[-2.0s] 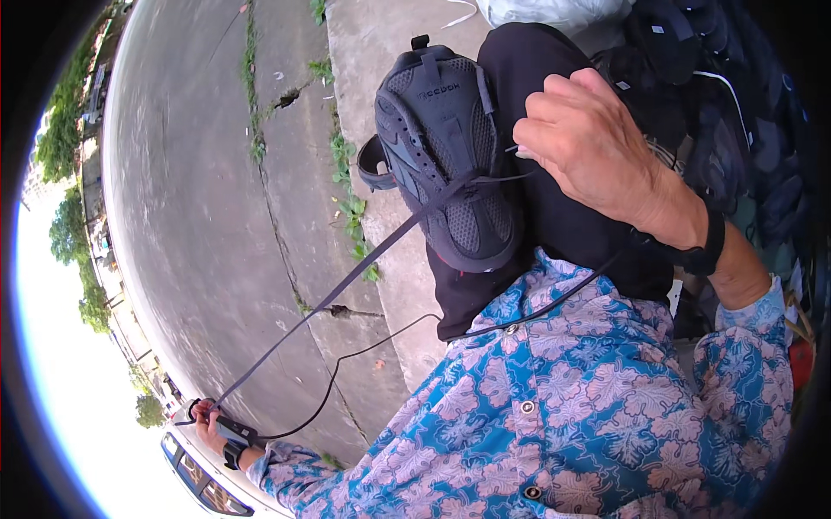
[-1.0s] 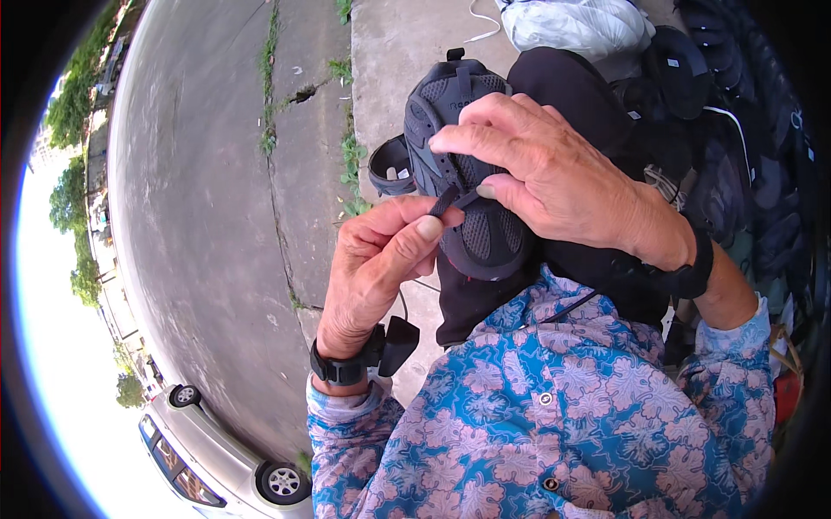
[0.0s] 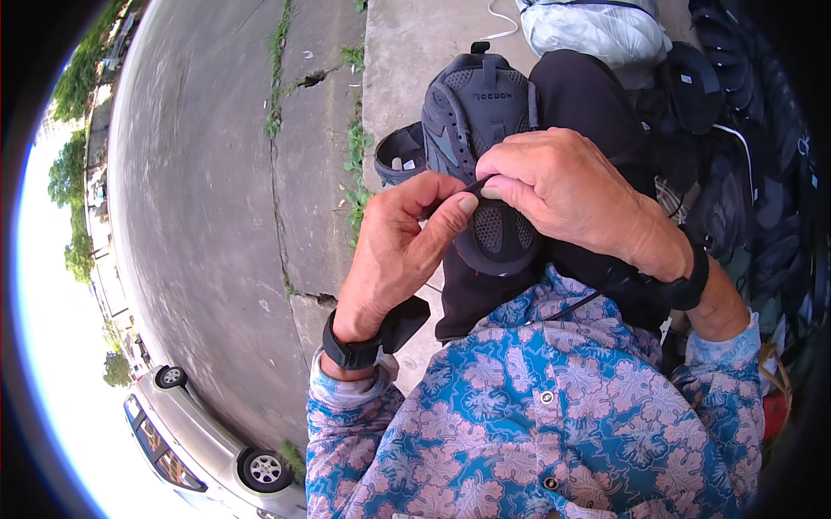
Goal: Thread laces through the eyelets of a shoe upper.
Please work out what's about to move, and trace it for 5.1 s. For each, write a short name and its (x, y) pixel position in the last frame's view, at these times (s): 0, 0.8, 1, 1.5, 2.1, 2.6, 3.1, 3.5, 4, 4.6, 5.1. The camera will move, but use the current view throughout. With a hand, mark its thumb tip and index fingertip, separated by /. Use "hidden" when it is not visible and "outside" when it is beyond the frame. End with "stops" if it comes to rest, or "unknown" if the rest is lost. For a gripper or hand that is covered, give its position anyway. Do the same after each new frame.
dark grey flat shoelace: (475, 188) (482, 188) (483, 185) (482, 191) (485, 190) (514, 130) (536, 112) (531, 105) (523, 140) (493, 161) (510, 163)
left hand: (469, 199)/(468, 203) (447, 181)/(442, 179) (459, 177)/(450, 172) (451, 175)/(458, 193) (467, 177)/(472, 196) (478, 164)/(472, 167) (515, 160)/(516, 163) (515, 157)/(513, 158) (502, 167)/(494, 161) (210, 162)/(208, 158) (487, 199)/(492, 176)
right hand: (489, 183)/(500, 178) (511, 157)/(503, 145) (511, 153)/(500, 141) (484, 156)/(470, 157) (490, 158)/(490, 161) (578, 118)/(568, 100) (543, 169)/(549, 168) (550, 163)/(548, 154) (535, 123)/(529, 114) (721, 107)/(718, 93) (539, 154)/(538, 146)

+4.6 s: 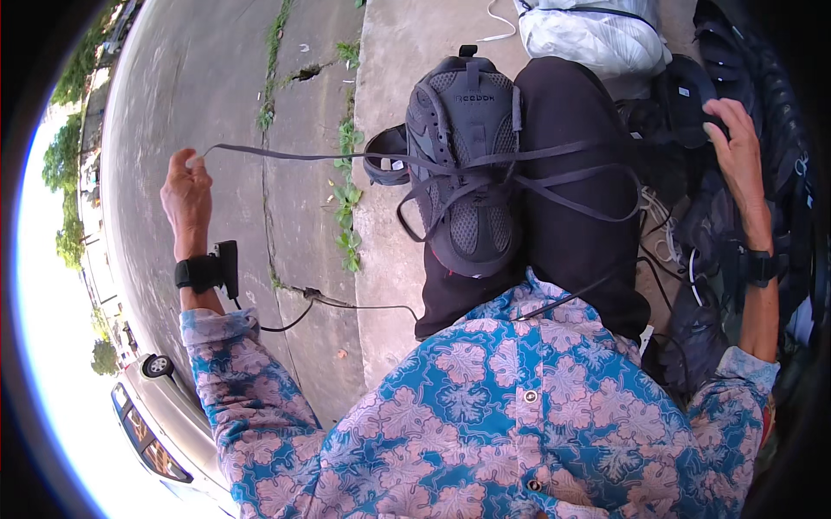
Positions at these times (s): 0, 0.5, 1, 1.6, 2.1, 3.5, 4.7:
dark grey Reebok sneaker: (466, 162) (468, 167) (467, 171) (467, 171) (467, 171) (461, 166) (446, 179)
dark grey flat shoelace: (474, 169) (491, 172) (479, 183) (489, 167) (476, 175) (506, 178) (405, 176)
left hand: (197, 159)/(195, 155) (466, 206)/(471, 185) (438, 223)/(417, 210) (432, 151)/(439, 141) (430, 159)/(424, 141) (492, 183)/(494, 165) (531, 214)/(527, 209)
right hand: (714, 120)/(712, 106) (520, 163)/(520, 155) (646, 112)/(647, 108) (536, 146)/(538, 136) (554, 115)/(558, 109) (527, 169)/(531, 166) (439, 151)/(436, 135)

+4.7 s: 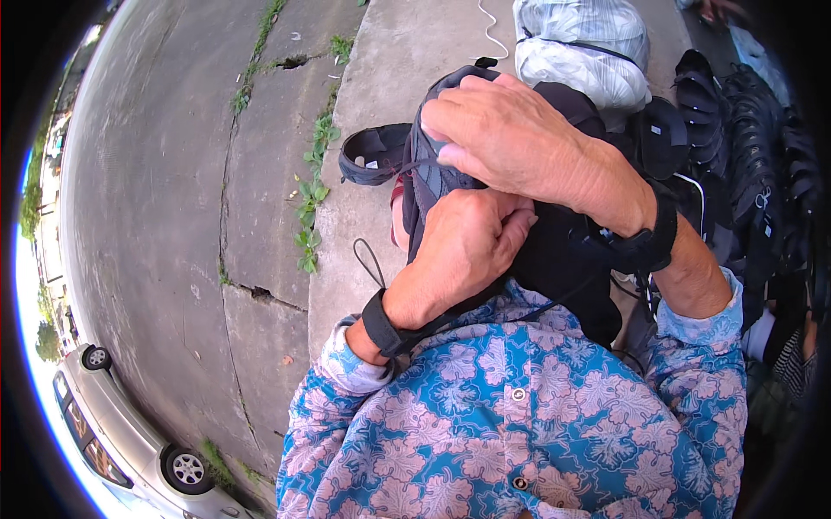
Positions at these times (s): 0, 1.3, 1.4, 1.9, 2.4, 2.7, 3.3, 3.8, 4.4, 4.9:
dark grey Reebok sneaker: (454, 175) (480, 172) (471, 172) (472, 172) (473, 173) (478, 174) (479, 170) (479, 170) (468, 168) (470, 169)
dark grey flat shoelace: (413, 166) (511, 150) (501, 152) (484, 184) (488, 170) (522, 166) (514, 175) (509, 171) (530, 179) (539, 188)
left hand: (531, 218)/(526, 214) (463, 161)/(468, 163) (452, 169)/(451, 166) (477, 187)/(451, 169) (457, 154)/(447, 157) (520, 141)/(513, 134) (477, 118)/(471, 120) (465, 175)/(463, 166) (520, 154)/(521, 131) (525, 146)/(526, 123)

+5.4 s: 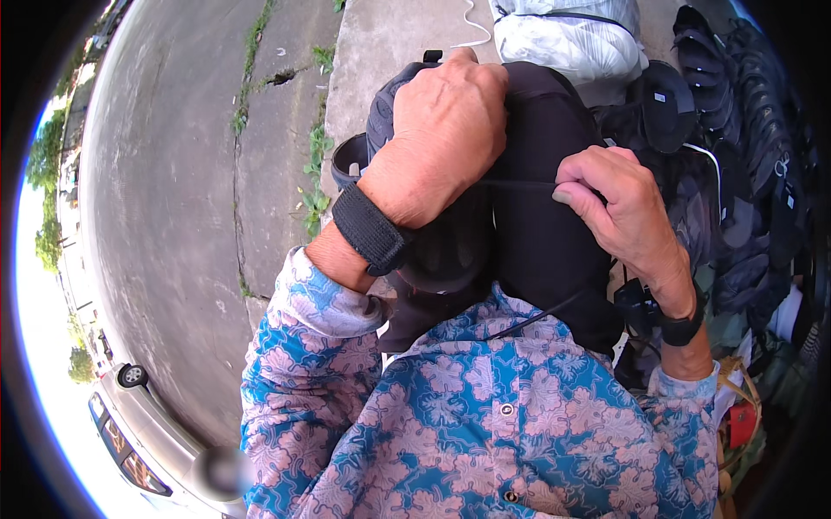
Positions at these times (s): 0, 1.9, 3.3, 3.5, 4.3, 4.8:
dark grey flat shoelace: (513, 184) (449, 192) (450, 188) (451, 186) (466, 188) (444, 201)
left hand: (498, 103)/(490, 82) (103, 371)/(98, 359) (334, 201)/(349, 199) (363, 190)/(375, 192) (423, 174)/(413, 178) (403, 180)/(410, 206)
right hand: (564, 187)/(575, 184) (753, 188)/(747, 142) (526, 186)/(536, 183) (522, 182)/(532, 178) (509, 184)/(515, 179) (452, 165)/(429, 149)

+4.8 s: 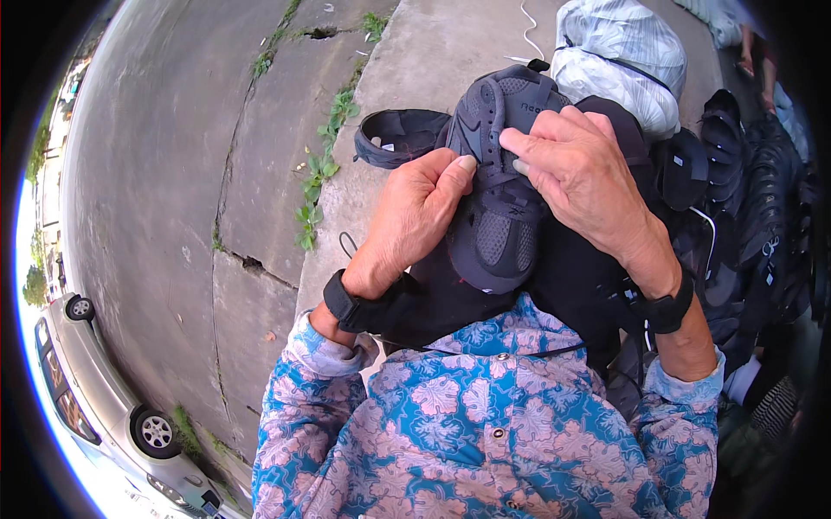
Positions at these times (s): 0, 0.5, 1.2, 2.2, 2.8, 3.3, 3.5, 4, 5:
dark grey flat shoelace: (506, 195) (506, 197) (493, 167) (508, 168) (536, 166) (541, 166) (537, 166) (541, 161) (530, 159)
left hand: (472, 162)/(463, 190) (484, 165)/(467, 192) (170, 126)/(192, 96) (354, 96)/(400, 82) (490, 170)/(523, 154) (487, 169)/(520, 151) (488, 166)/(518, 151) (497, 161)/(520, 151) (481, 163)/(506, 148)
right hand: (526, 164)/(510, 141) (522, 164)/(526, 158) (543, 156)/(551, 147) (608, 143)/(615, 138) (641, 152)/(649, 144) (580, 164)/(590, 153) (568, 169)/(578, 157) (580, 151)/(589, 141) (590, 136)/(599, 128)

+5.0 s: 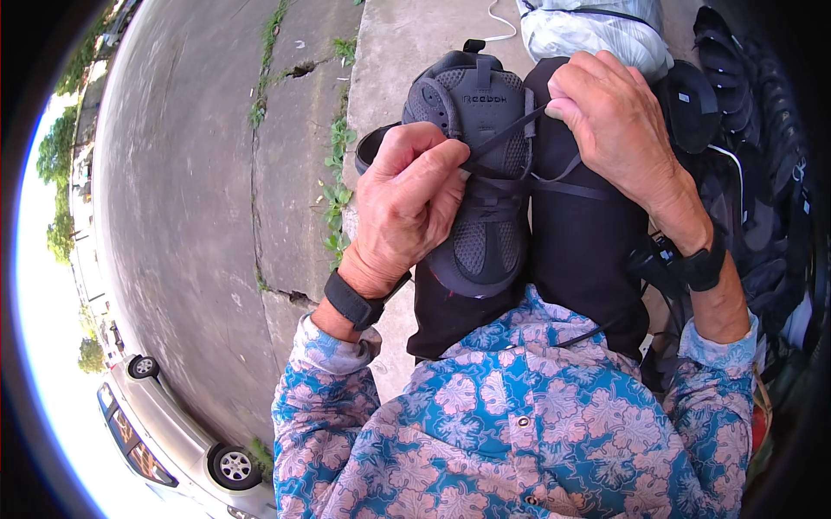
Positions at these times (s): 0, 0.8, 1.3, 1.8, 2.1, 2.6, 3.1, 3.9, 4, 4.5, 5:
dark grey Reebok sneaker: (473, 175) (472, 171) (475, 170) (478, 174) (476, 173) (481, 172) (491, 174) (471, 172) stops
dark grey flat shoelace: (493, 151) (521, 129) (529, 120) (516, 160) (537, 162) (579, 153) (550, 158) (580, 176) (586, 182) (501, 150) (490, 151)
left hand: (446, 170)/(461, 149) (518, 171)/(523, 156) (513, 163)/(505, 163) (498, 169)/(498, 156) (509, 185)/(514, 168) (559, 192)/(546, 195) (493, 83)/(496, 93) (571, 187)/(574, 150) (565, 195)/(569, 157) (369, 105)/(396, 104) (219, 159)/(231, 148)
right hand: (556, 104)/(563, 92) (552, 180)/(559, 171) (548, 168)/(551, 154) (521, 165)/(528, 153) (569, 82)/(553, 90) unknown

